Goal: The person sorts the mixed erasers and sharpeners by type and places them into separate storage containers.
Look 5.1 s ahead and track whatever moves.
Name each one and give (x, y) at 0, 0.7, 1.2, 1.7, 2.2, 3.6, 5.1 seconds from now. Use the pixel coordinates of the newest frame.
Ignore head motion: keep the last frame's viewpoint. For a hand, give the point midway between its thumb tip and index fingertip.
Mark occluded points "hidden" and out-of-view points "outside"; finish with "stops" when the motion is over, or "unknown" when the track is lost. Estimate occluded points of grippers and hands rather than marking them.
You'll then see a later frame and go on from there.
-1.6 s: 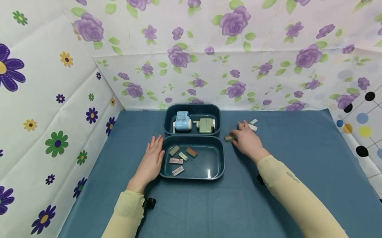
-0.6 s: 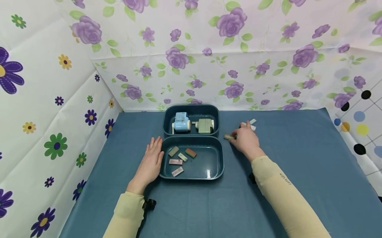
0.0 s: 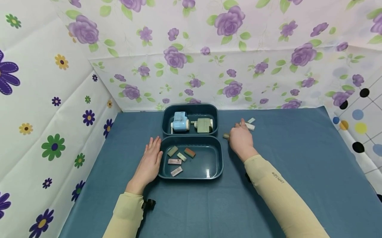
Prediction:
olive-tan eraser: (227, 136) (227, 137) (229, 137) (230, 139) (231, 138) (217, 144) (192, 162)
right hand: (229, 138) (229, 137) (228, 139) (229, 139) (230, 140) (216, 148) (192, 162)

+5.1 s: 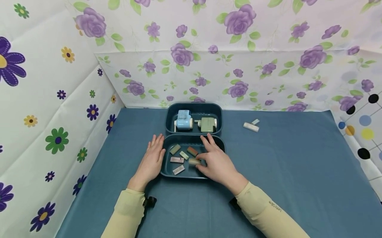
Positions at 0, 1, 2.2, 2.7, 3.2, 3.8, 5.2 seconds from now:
right hand: (195, 161) (200, 155) (230, 143) (244, 142) (254, 136) (254, 133) (245, 127)

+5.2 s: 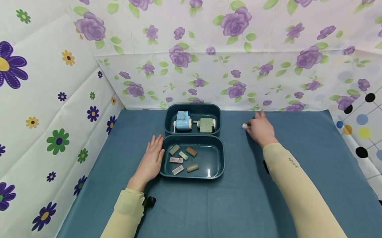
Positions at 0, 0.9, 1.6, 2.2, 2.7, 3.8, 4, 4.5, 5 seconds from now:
long white eraser: (247, 127) (246, 127) (246, 126) (246, 127) (246, 127) (246, 127) (246, 127) (245, 135) (241, 140)
right hand: (243, 128) (244, 128) (244, 130) (244, 130) (244, 129) (244, 129) (244, 129) (242, 135) (238, 141)

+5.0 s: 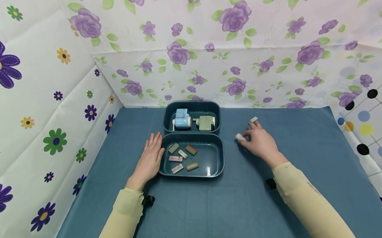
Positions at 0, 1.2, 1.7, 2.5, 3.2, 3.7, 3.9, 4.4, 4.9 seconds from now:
long white eraser: (241, 138) (211, 146) (206, 150) (201, 146) (201, 144) (201, 143) (200, 146) stops
right hand: (238, 139) (209, 148) (205, 151) (201, 145) (206, 145) (205, 145) (205, 146) (207, 151) (207, 147)

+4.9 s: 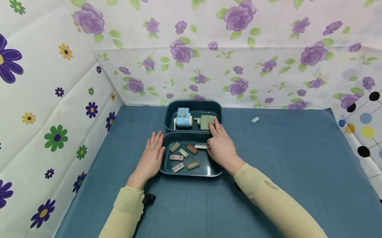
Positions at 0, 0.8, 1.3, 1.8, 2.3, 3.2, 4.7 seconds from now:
small pale blue eraser: (255, 120) (255, 120) (255, 120) (256, 120) (256, 123) (246, 132) (210, 158)
right hand: (208, 147) (210, 140) (247, 119) (252, 121) (253, 124) (243, 133) (208, 157)

